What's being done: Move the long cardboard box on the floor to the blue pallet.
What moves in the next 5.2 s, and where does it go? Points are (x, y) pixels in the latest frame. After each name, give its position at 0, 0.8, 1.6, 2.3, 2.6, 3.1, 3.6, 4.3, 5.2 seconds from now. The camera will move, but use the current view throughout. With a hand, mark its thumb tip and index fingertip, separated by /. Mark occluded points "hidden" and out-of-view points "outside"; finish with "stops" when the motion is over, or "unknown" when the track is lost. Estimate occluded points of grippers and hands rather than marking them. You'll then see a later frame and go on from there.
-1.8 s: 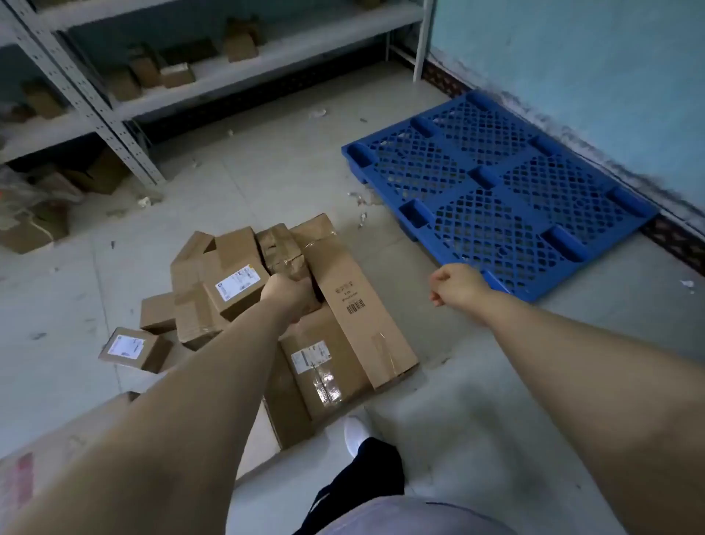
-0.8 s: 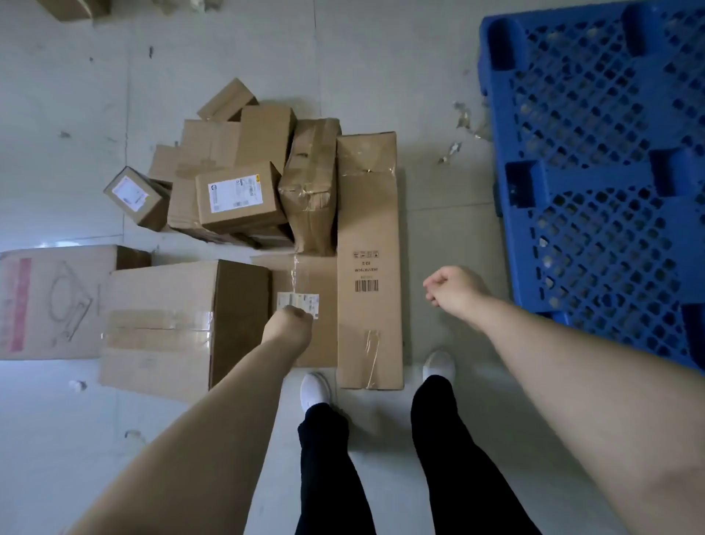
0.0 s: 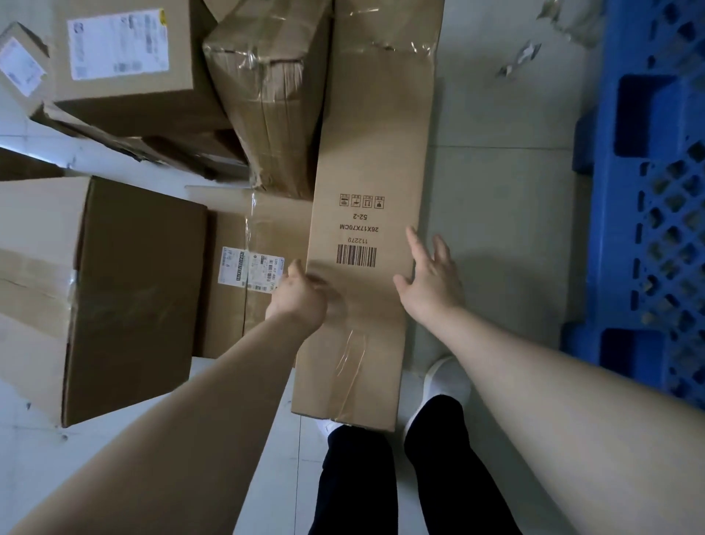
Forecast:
long GMETAL cardboard box: (369, 204) (436, 225) (438, 230) (459, 239) (537, 212) outside outside outside outside
left hand: (313, 289)/(302, 269) (408, 280)/(411, 279) (407, 273)/(366, 273) (421, 301)/(363, 290) (485, 293)/(399, 266) outside unknown
right hand: (400, 272)/(412, 224) (475, 246)/(507, 246) (527, 252)/(502, 265) (586, 250)/(561, 275) outside/(666, 256) unknown

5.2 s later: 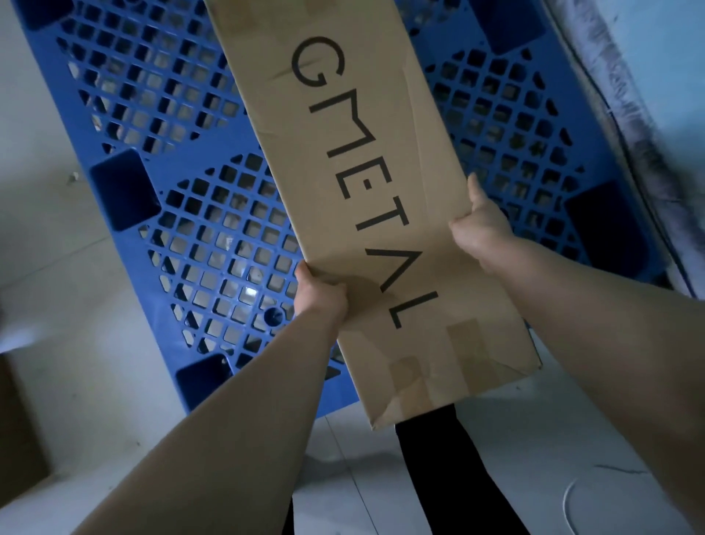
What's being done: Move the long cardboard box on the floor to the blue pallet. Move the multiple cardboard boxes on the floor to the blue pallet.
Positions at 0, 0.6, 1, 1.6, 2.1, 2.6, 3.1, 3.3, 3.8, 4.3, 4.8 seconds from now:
long GMETAL cardboard box: (369, 193) (300, 195) stops
left hand: (334, 283)/(307, 261) (83, 382)/(108, 358) outside unknown
right hand: (465, 226)/(478, 171) (209, 297)/(210, 312) outside unknown

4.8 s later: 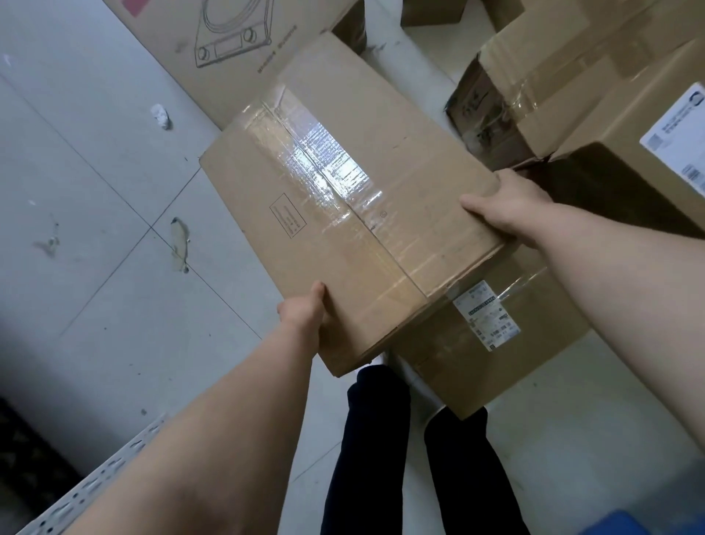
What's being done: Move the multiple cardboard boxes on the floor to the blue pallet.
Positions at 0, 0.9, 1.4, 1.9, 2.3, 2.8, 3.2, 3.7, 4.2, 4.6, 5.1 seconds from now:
square CHANDO box with central label: (485, 325) (485, 325) (486, 313) (488, 339) (487, 361) (535, 406) (674, 475) outside outside outside outside
large box with handwritten Z2: (347, 199) (245, 226) (251, 237) stops
left hand: (319, 278)/(296, 305) (384, 248)/(378, 230) (434, 289)/(416, 270) (446, 318)/(424, 293) (445, 336)/(420, 312) (477, 414)/(428, 382) (645, 521)/(554, 429) outside outside outside outside
right hand: (459, 195)/(492, 182) (484, 312)/(472, 298) (530, 346)/(555, 352) (522, 370)/(540, 386) (540, 399)/(557, 411) (659, 448)/(679, 443) outside outside outside outside outside

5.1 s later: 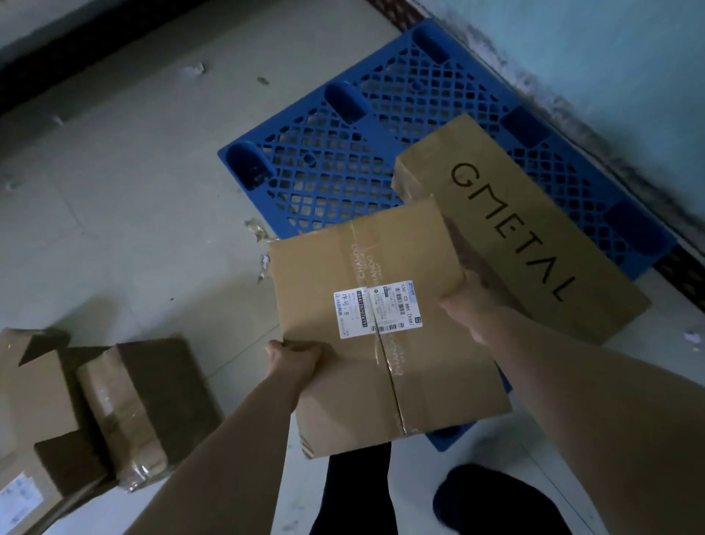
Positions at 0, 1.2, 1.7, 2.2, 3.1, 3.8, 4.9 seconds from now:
square CHANDO box with central label: (380, 325) (366, 250) (368, 241) (362, 235) stops
left hand: (319, 343)/(292, 345) (349, 276)/(338, 268) (378, 296)/(359, 297) (409, 294)/(387, 289) (338, 519)/(336, 482) outside outside
right hand: (448, 294)/(453, 289) (409, 256)/(411, 228) (447, 274)/(436, 276) (481, 286)/(465, 285) (415, 392)/(402, 405) outside outside

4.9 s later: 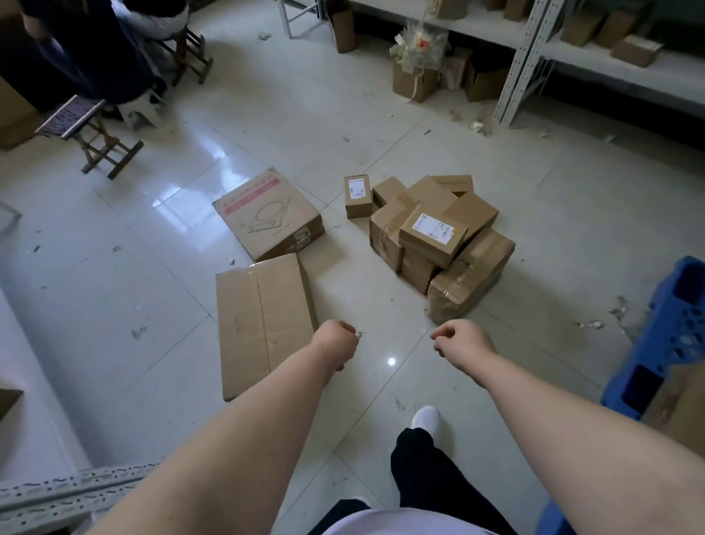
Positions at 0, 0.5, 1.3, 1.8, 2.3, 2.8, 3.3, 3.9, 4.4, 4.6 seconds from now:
small box with white and yellow label: (432, 234) (432, 234) (432, 234) (429, 247) (378, 283) stops
box with red-logo tape and handwritten label: (470, 214) (470, 214) (470, 214) (470, 214) (470, 214) (453, 228) (450, 234) (419, 219) (423, 225) (435, 231)
box with crossed brown tape: (402, 215) (402, 215) (402, 215) (402, 215) (402, 215) (402, 215) (402, 215) (383, 195) (379, 203) (379, 203)
left hand: (349, 341)/(359, 337) (375, 237)/(379, 237) (409, 189)/(414, 189) (432, 210)/(431, 209) (407, 231)/(400, 236) (429, 237)/(422, 232) (431, 229)/(427, 228) (398, 214)/(392, 214) (405, 224)/(400, 219) (419, 231)/(414, 225)
right hand: (441, 341)/(428, 338) (461, 252)/(449, 249) (466, 216)/(458, 213) (460, 231)/(468, 235) (443, 256)/(440, 258) (449, 273)/(462, 269) (450, 245)/(457, 254) (412, 238)/(419, 239) (437, 238)/(450, 231) (445, 241)/(452, 234)

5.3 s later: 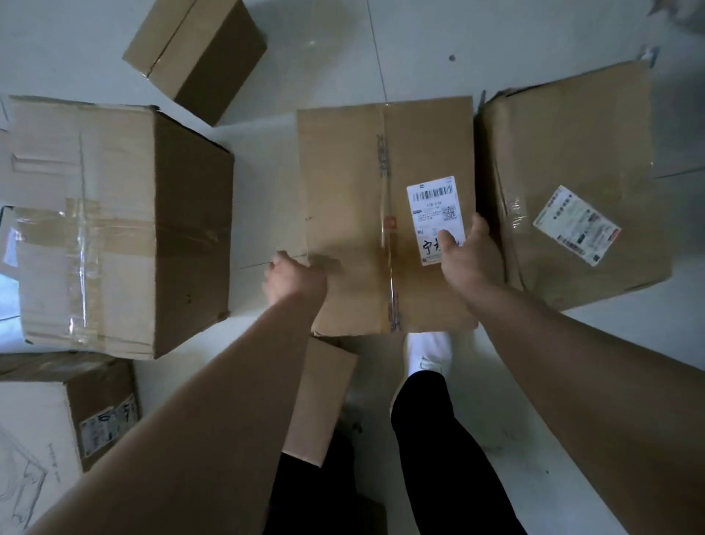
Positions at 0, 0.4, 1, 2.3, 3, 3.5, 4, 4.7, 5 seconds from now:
box with red-logo tape and handwritten label: (389, 218) (393, 216) (362, 233) hidden hidden hidden outside outside outside
left hand: (319, 259)/(285, 256) (339, 241)/(320, 247) (288, 262)/(253, 258) unknown
right hand: (443, 230)/(474, 213) (457, 238)/(475, 235) (467, 250)/(479, 236) unknown

